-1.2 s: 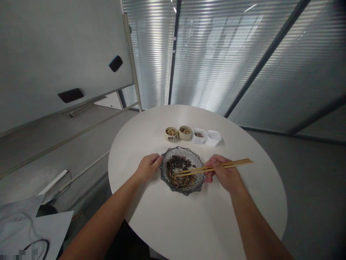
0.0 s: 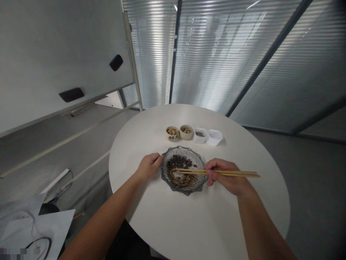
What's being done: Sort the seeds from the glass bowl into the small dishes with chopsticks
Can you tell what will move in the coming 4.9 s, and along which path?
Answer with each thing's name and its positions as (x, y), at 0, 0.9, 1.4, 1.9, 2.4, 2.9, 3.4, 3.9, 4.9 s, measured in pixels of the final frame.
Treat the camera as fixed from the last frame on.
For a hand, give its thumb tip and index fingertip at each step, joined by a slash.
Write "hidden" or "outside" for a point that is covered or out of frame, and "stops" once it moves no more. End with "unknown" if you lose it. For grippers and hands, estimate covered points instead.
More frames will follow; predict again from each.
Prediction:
pair of wooden chopsticks: (216, 173) (214, 171) (217, 171) (212, 170) (208, 171) (206, 170) (209, 166) (213, 169) (207, 169)
right hand: (205, 170)/(207, 172) (205, 163)/(205, 173) (208, 167)/(206, 171) (205, 164)/(203, 170) (199, 165)/(196, 171) (197, 163)/(198, 172) (208, 155)/(203, 165) (204, 163)/(202, 169) (199, 162)/(198, 171)

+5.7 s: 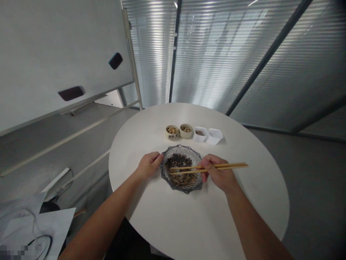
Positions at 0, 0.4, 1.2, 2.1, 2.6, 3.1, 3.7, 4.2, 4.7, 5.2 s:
pair of wooden chopsticks: (209, 168) (211, 171) (225, 165) (235, 148) (230, 166) (214, 169) (214, 170) (226, 171) (219, 170) (215, 168)
sunflower seed: hidden hidden (177, 162) (202, 131) hidden hidden hidden hidden hidden hidden
right hand: (202, 160)/(201, 167) (203, 159)/(202, 171) (225, 152)/(220, 162) (239, 138)/(234, 143) (225, 160)/(221, 164) (207, 161)/(206, 169) (204, 166)/(207, 170) (213, 167)/(213, 169) (209, 167)/(210, 170) (207, 162)/(209, 169)

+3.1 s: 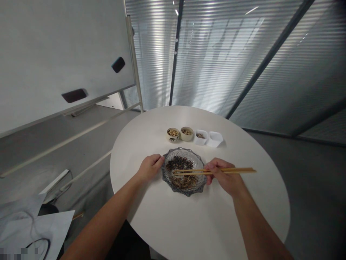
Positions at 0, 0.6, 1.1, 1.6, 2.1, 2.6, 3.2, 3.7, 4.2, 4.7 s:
pair of wooden chopsticks: (215, 172) (215, 172) (227, 174) (219, 173) (216, 170) (226, 158) (236, 150) (221, 166) (212, 168) (207, 171)
sunflower seed: hidden hidden hidden hidden (177, 172) (184, 152) (202, 133) hidden hidden hidden
right hand: (208, 164)/(207, 172) (205, 169)/(208, 173) (214, 170)/(214, 172) (210, 170)/(211, 172) (207, 165)/(210, 171) (224, 152)/(226, 159) (237, 141)/(235, 146) (217, 158)/(214, 164) (204, 160)/(202, 169) (198, 163)/(200, 175)

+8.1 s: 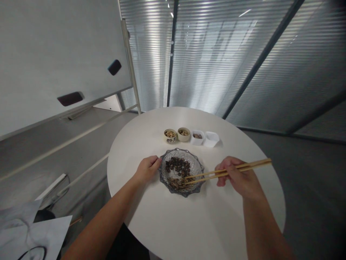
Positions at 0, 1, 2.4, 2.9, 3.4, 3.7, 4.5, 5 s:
pair of wooden chopsticks: (226, 172) (225, 168) (221, 170) (213, 170) (213, 170) (209, 171) (214, 168) (213, 169)
right hand: (224, 162)/(222, 171) (224, 155)/(219, 166) (221, 162)/(218, 169) (208, 160)/(207, 170) (207, 162)/(207, 169) (204, 162)/(206, 171) (211, 158)/(211, 167) (208, 160)/(207, 168)

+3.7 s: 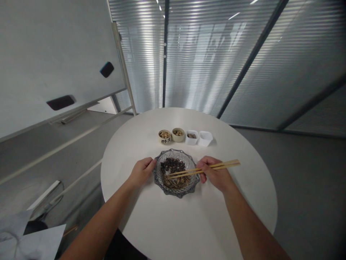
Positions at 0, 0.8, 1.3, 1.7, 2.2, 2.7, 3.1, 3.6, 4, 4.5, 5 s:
pair of wooden chopsticks: (203, 170) (207, 167) (207, 168) (206, 170) (211, 162) (233, 149) (230, 155) (232, 153) (228, 152) stops
sunflower seed: hidden hidden hidden hidden (173, 165) (193, 147) stops
right hand: (197, 161)/(200, 171) (204, 157)/(205, 166) (201, 159)/(201, 167) (202, 157)/(202, 169) (216, 149)/(213, 159) (243, 141)/(235, 150) (232, 148)/(227, 150) (232, 143)/(228, 150) (228, 143)/(224, 150) (228, 142)/(223, 150) (229, 143)/(226, 150)

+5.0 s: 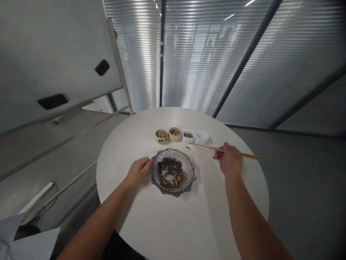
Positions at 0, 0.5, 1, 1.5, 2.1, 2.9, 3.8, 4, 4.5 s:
right hand: (224, 142)/(222, 149) (220, 143)/(216, 150) (223, 142)/(220, 149) (219, 147)/(218, 151) (219, 144)/(216, 150) (221, 143)/(219, 148) (217, 144)/(214, 150) (217, 144)/(214, 150) (221, 142)/(216, 150)

